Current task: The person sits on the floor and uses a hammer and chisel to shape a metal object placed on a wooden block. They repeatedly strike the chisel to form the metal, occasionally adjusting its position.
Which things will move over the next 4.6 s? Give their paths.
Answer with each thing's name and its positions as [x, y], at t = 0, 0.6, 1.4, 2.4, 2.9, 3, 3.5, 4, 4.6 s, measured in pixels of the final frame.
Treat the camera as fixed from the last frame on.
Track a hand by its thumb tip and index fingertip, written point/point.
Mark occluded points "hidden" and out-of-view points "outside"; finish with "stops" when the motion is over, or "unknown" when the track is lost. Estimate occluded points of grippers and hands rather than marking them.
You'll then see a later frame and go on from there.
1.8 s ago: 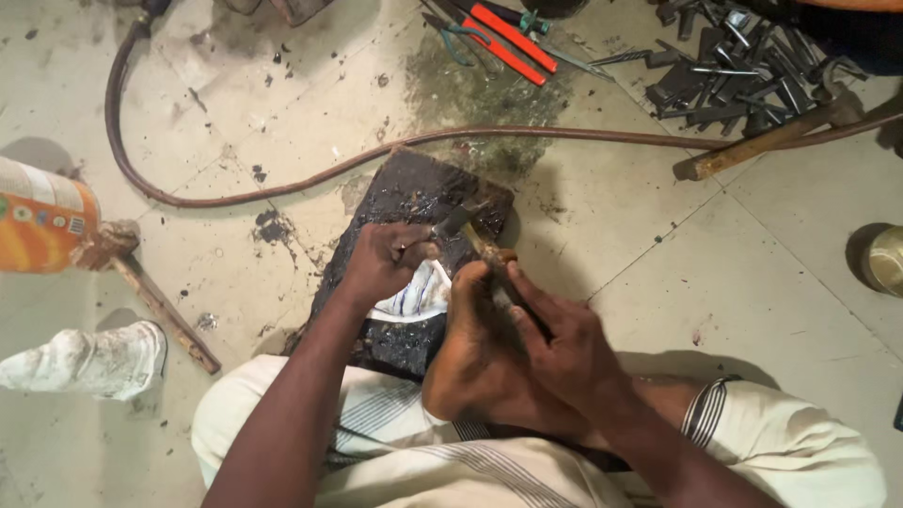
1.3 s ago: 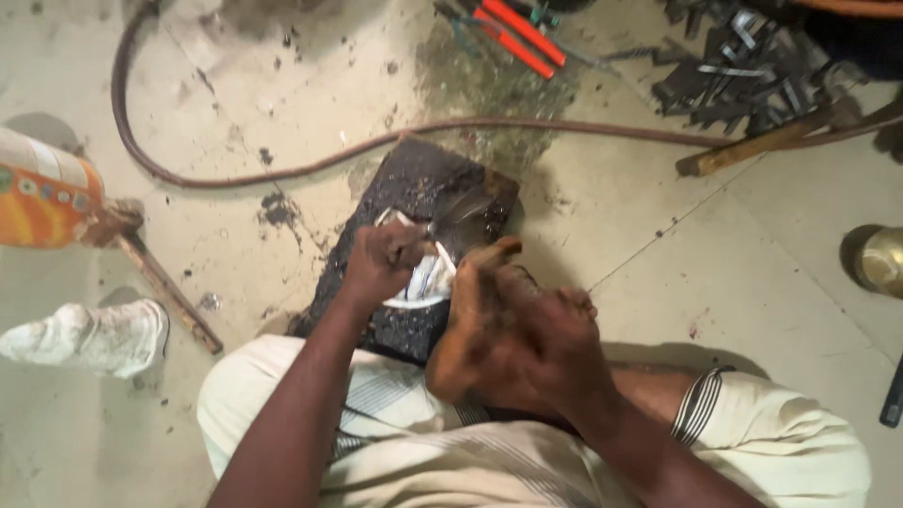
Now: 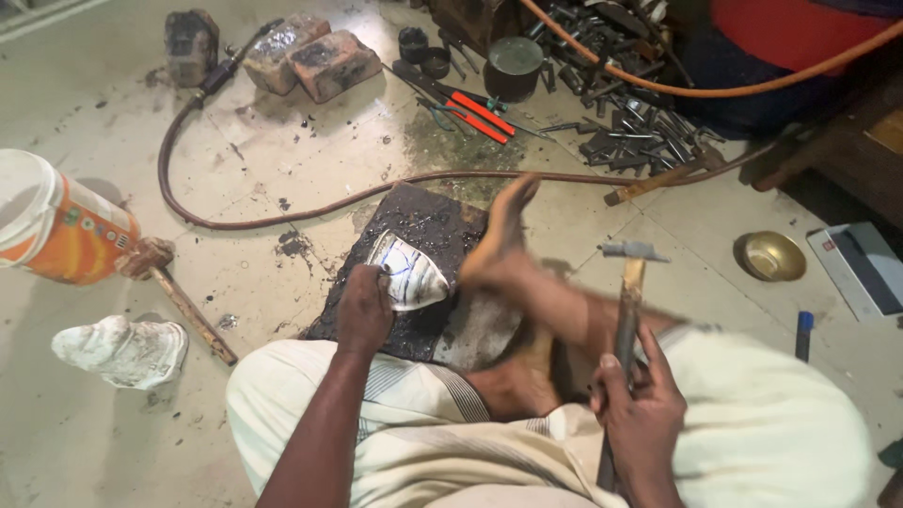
small hammer with dark wooden handle: [628, 322] [650, 312] [592, 272] [547, 236] [513, 236] [535, 228] [514, 230] [585, 214] [566, 213]
steel chisel: [385, 272] [420, 180] [439, 197] [445, 215] [441, 217] [441, 215] [444, 210] [444, 215] [440, 218]
left hand: [384, 278]/[379, 275] [425, 194]/[415, 197] [432, 207]/[438, 208] [439, 227]/[447, 219] [441, 224]/[448, 215] [440, 218]/[448, 210] [442, 216]/[448, 211] [439, 225]/[442, 215] [435, 222]/[431, 217]
right hand: [606, 361]/[636, 326] [625, 326]/[646, 301] [581, 301]/[601, 266] [542, 277]/[554, 244] [527, 276]/[533, 243] [536, 265]/[543, 232] [527, 268]/[532, 238] [572, 255]/[584, 233] [559, 241]/[565, 219]

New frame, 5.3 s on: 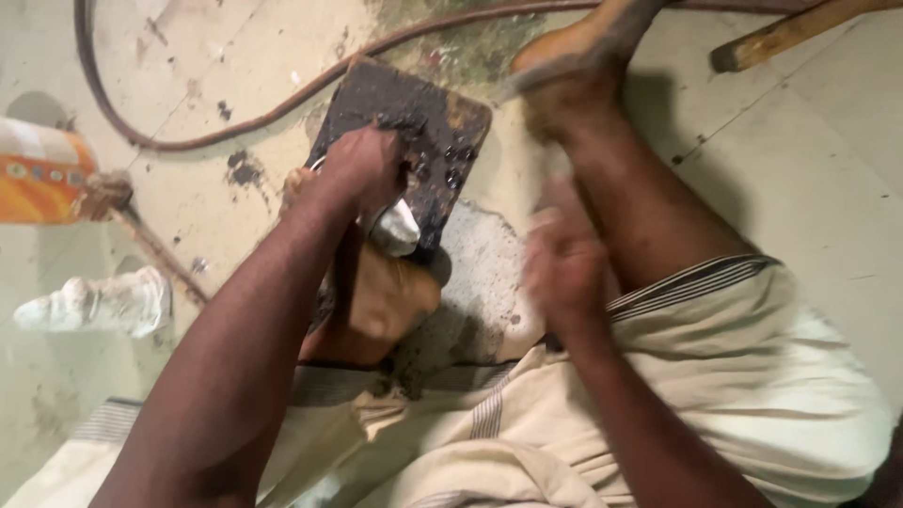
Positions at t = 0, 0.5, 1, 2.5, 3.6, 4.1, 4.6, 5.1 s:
small hammer with dark wooden handle: [553, 176] [545, 191] [479, 212] [499, 250] [438, 183] [423, 251] [428, 255] [470, 304]
steel chisel: hidden hidden [415, 161] [98, 290] hidden hidden hidden hidden
black pitch-coated wooden block: [398, 167] [398, 167] [398, 167] [398, 167] [345, 246] [341, 235] stops
left hand: [396, 185]/[392, 177] [404, 185]/[401, 173] [401, 177]/[402, 166] [122, 273]/[139, 270] [278, 279]/[283, 277] unknown
right hand: [530, 229]/[532, 253] [535, 234]/[541, 193] [495, 249]/[493, 218] [494, 285]/[513, 234] [432, 208]/[461, 192] [454, 253]/[470, 257] [457, 265]/[469, 265] [465, 333]/[475, 327]

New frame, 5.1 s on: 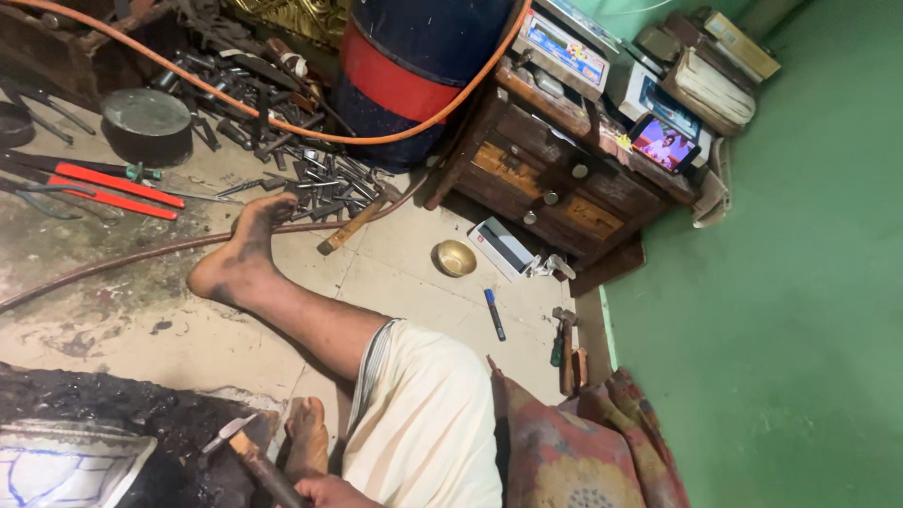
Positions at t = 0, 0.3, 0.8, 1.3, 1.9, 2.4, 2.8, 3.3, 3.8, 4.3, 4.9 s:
small hammer with dark wooden handle: [268, 473] [275, 466] [288, 475] [325, 463] [273, 483] outside outside outside outside outside outside
black pitch-coated wooden block: [120, 440] [120, 440] [143, 457] [150, 454] [115, 412] stops
left hand: [285, 454]/[280, 466] [295, 455]/[290, 467] [287, 466]/[284, 478] [144, 506]/[158, 503] outside outside outside outside outside outside outside
right hand: [277, 502]/[282, 494] outside outside outside outside outside outside outside outside outside outside

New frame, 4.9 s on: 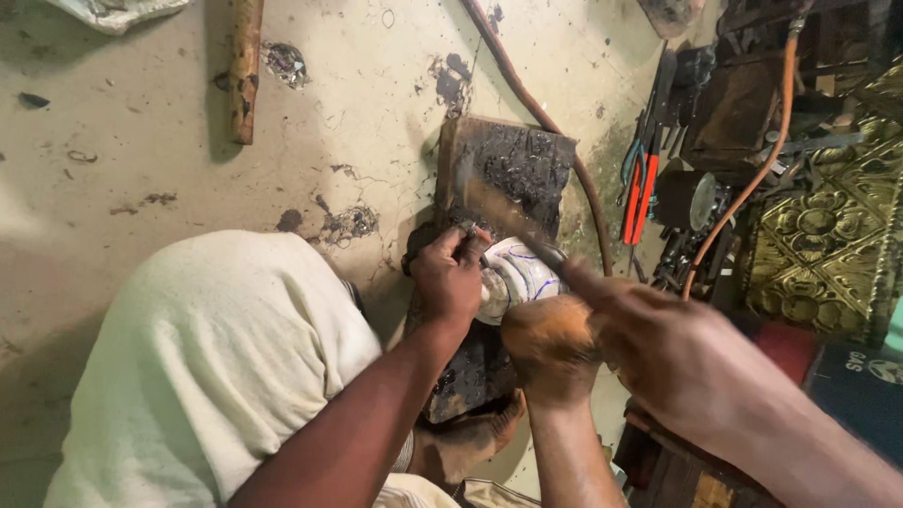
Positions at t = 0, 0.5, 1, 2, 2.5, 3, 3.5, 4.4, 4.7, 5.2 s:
small hammer with dark wooden handle: [543, 248] [556, 235] [642, 108] [608, 167] [577, 219] [584, 257] [686, 249] [617, 315] [740, 396] [805, 339]
steel chisel: [467, 238] [473, 244] [467, 244] [482, 244] [478, 249] [483, 253] [484, 254] [497, 247] [498, 238] [511, 241]
left hand: [488, 234]/[480, 232] [491, 231]/[480, 232] [478, 240]/[481, 246] [484, 236]/[493, 243] [489, 242]/[495, 246] [485, 248]/[495, 240] [493, 253]/[498, 246] [502, 237]/[502, 232] [508, 233]/[508, 223] [509, 253]/[522, 241]
right hand: [588, 325]/[568, 256] [610, 302]/[574, 240] [669, 265]/[671, 186] [641, 261]/[643, 201] [612, 318]/[609, 271] [640, 360]/[643, 298] [676, 374]/[694, 325] [613, 398]/[649, 353] [683, 447]/[748, 397] [611, 399]/[631, 340]

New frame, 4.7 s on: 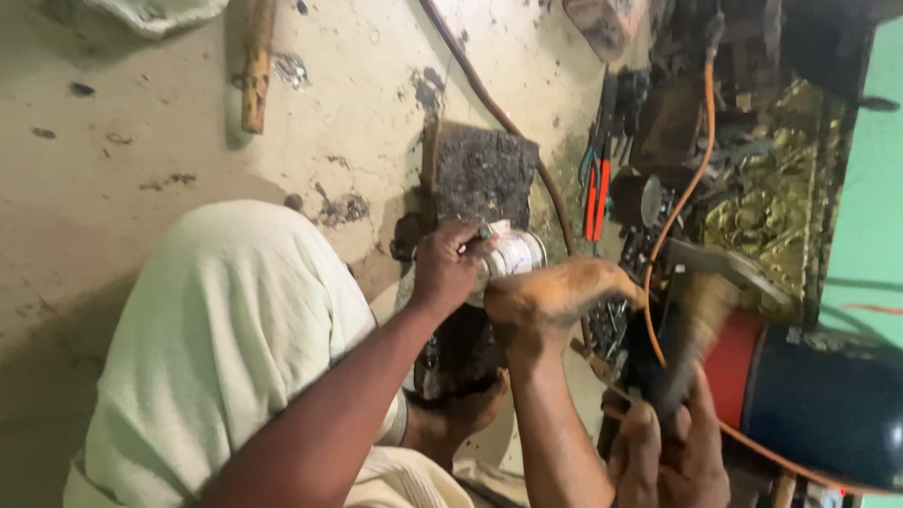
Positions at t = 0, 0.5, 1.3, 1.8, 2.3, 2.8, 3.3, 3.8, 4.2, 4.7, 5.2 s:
small hammer with dark wooden handle: [683, 360] [733, 307] [553, 321] [691, 393] outside [667, 436] [614, 349] [631, 340] [654, 380] [560, 347] [620, 388]
steel chisel: [480, 236] [491, 239] [486, 253] [480, 226] [478, 237] [482, 247] [489, 260] [488, 259] [488, 259] [486, 277] [451, 249]
left hand: [488, 232]/[488, 222] [489, 250]/[501, 239] [489, 257]/[507, 244] [482, 230]/[490, 222] [490, 240]/[493, 230] [495, 251]/[491, 243] [495, 261]/[499, 248] [479, 262]/[498, 241] [475, 268]/[498, 243] [471, 272]/[506, 242] [464, 247]/[474, 236]
right hand: [638, 405]/[690, 362] [577, 369]/[593, 315] [561, 378]/[572, 317] [603, 378]/[647, 331] [575, 411]/[653, 377] [640, 491]/[673, 459] [597, 394]/[621, 352] [605, 385]/[632, 353] [600, 393]/[617, 362] [551, 391]/[567, 360] [593, 424]/[621, 396]

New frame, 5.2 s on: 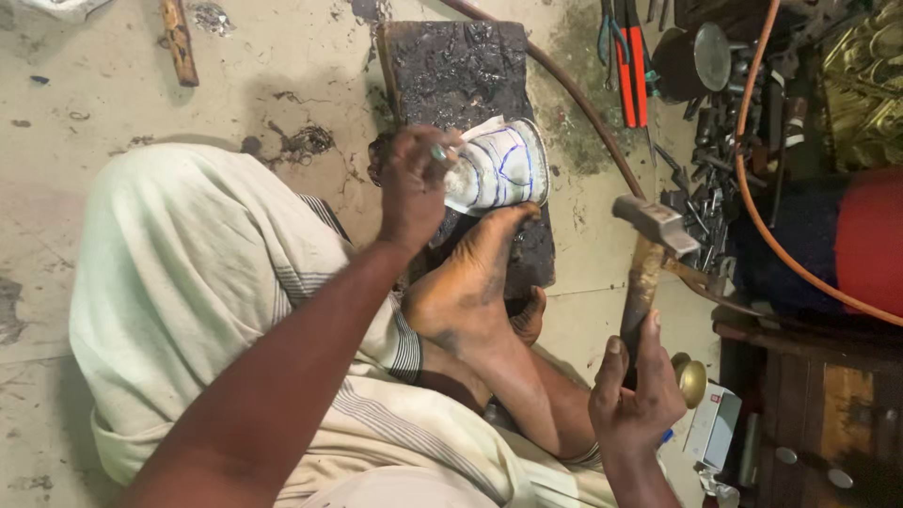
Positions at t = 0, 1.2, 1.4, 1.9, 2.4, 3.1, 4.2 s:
small hammer with dark wooden handle: [639, 299] [560, 257] [604, 257] [548, 278] [599, 305] [539, 340] [539, 340]
steel chisel: [437, 155] [494, 205] [464, 178] [467, 195] [426, 128] [353, 203] [353, 203]
silver metal piece with blue markings: [494, 168] [494, 168] [494, 168] [494, 168] [494, 168] [496, 168] [573, 384]
left hand: [461, 154]/[469, 139] [469, 188]/[489, 165] [477, 174]/[481, 161] [474, 193]/[483, 175] [416, 138]/[431, 120] [444, 189]/[428, 179] [546, 298]/[562, 309]
right hand: [620, 342]/[653, 310] [575, 305]/[573, 259] [605, 313]/[620, 268] [566, 309]/[553, 268] [598, 349]/[616, 312] [543, 183]/[560, 163] [601, 423]/[595, 393]

